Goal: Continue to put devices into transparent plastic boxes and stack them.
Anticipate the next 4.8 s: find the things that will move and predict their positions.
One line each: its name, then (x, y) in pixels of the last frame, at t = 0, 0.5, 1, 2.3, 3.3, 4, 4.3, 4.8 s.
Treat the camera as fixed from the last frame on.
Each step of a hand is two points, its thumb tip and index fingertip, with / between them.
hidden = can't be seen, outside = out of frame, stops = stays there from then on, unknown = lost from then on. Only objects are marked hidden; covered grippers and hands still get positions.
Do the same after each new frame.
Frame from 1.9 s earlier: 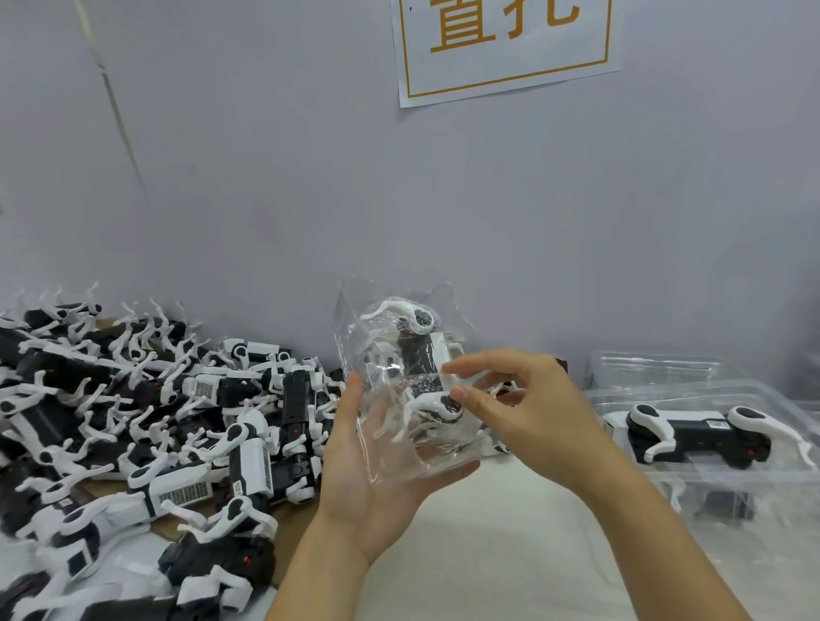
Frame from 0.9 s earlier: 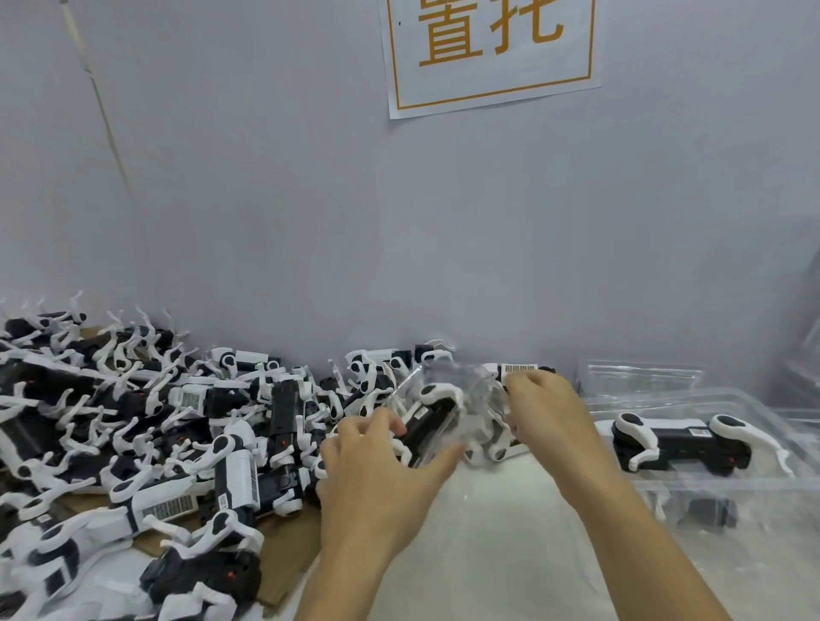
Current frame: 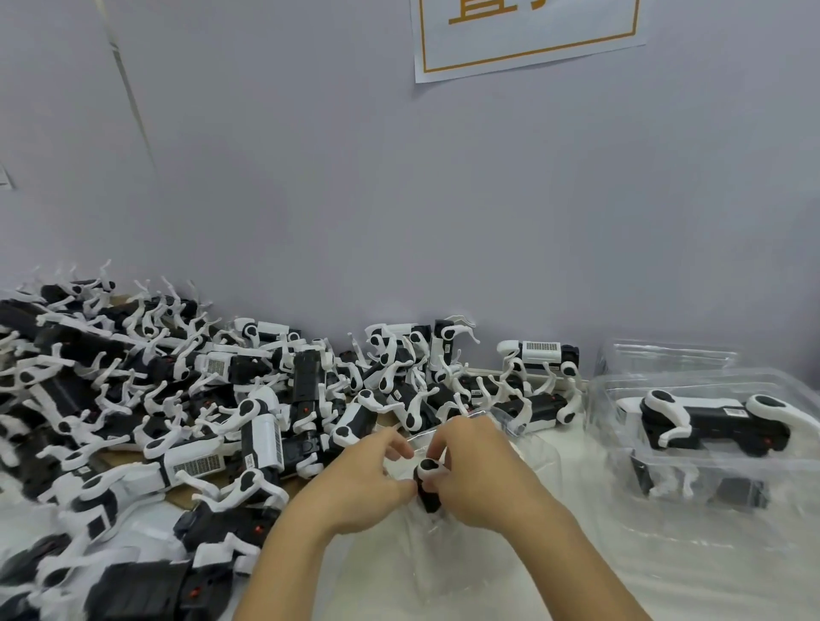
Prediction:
clear plastic blister tray: (471, 499) (474, 494) (408, 413) (476, 423) (448, 412) (419, 410) (413, 421) (381, 395)
black and white robot dog toy: (433, 484) (476, 394) (541, 348) (472, 538) (472, 538) (472, 538) (472, 538) (487, 533)
left hand: (418, 480)/(419, 452) (405, 440)/(413, 424) (348, 383)/(352, 360) (416, 397)/(431, 378) (410, 375)/(421, 356) (386, 367)/(392, 351) (380, 374)/(387, 357) (321, 373)/(320, 355)
right hand: (420, 467)/(427, 451) (497, 370)/(488, 375) (564, 305)/(563, 315) (404, 467)/(417, 429) (449, 398)/(465, 428) (418, 421)/(419, 389) (419, 426)/(413, 390) (506, 567)/(461, 511)

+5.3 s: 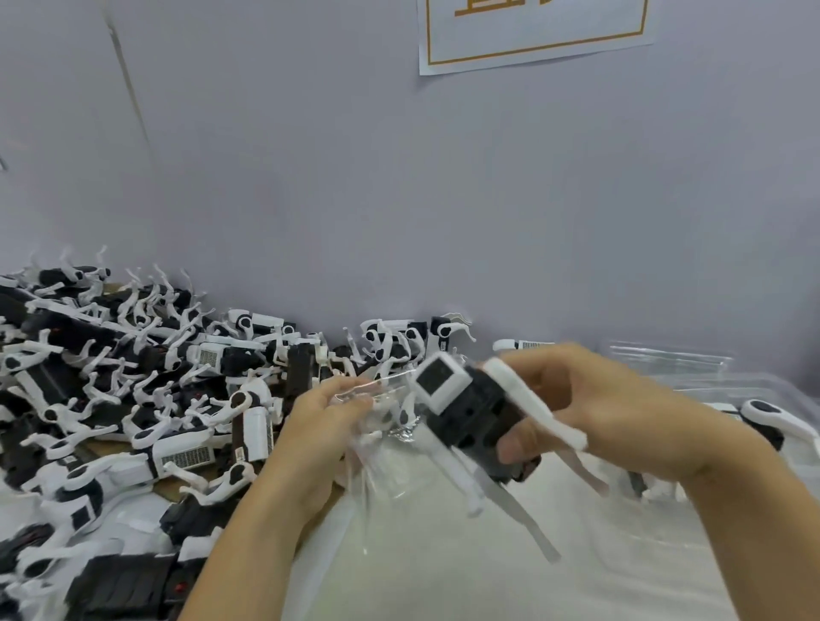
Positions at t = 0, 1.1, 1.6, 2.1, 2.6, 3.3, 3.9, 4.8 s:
clear plastic blister tray: (404, 442) (478, 521) (476, 523) (472, 526) (473, 527) (469, 520) (477, 515) (485, 512)
black and white robot dog toy: (477, 416) (459, 449) (457, 473) (453, 488) (457, 495) (471, 493) (475, 492) (509, 490)
left hand: (375, 399)/(385, 383) (398, 433)/(419, 460) (397, 436)/(416, 463) (418, 450)/(412, 461) (413, 477)/(413, 457) (447, 454)/(436, 467) (450, 452)/(443, 463) (514, 558)/(491, 466)
right hand: (493, 450)/(459, 417) (463, 467)/(454, 433) (476, 486)/(468, 474) (472, 487)/(474, 487) (477, 481)/(472, 484) (482, 484)/(453, 455) (517, 466)/(499, 458) (496, 439)/(491, 438)

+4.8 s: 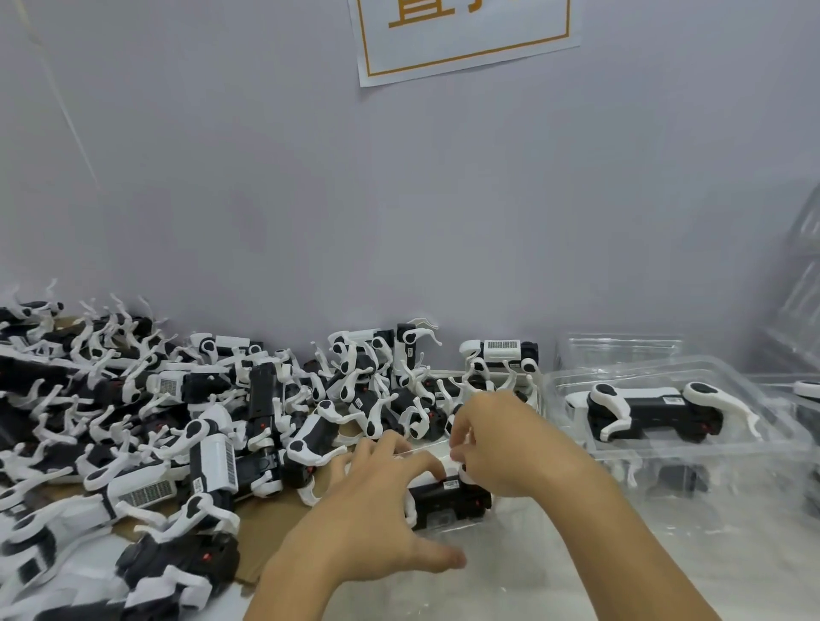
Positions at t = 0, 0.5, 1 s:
clear plastic blister tray: (446, 519) (438, 432) (349, 377)
black and white robot dog toy: (446, 499) (428, 421) (367, 364)
left hand: (472, 562)/(451, 471) (456, 493)/(437, 410) (305, 370)/(365, 369)
right hand: (455, 444)/(451, 443) (524, 298)/(496, 277) (439, 338)/(427, 334)

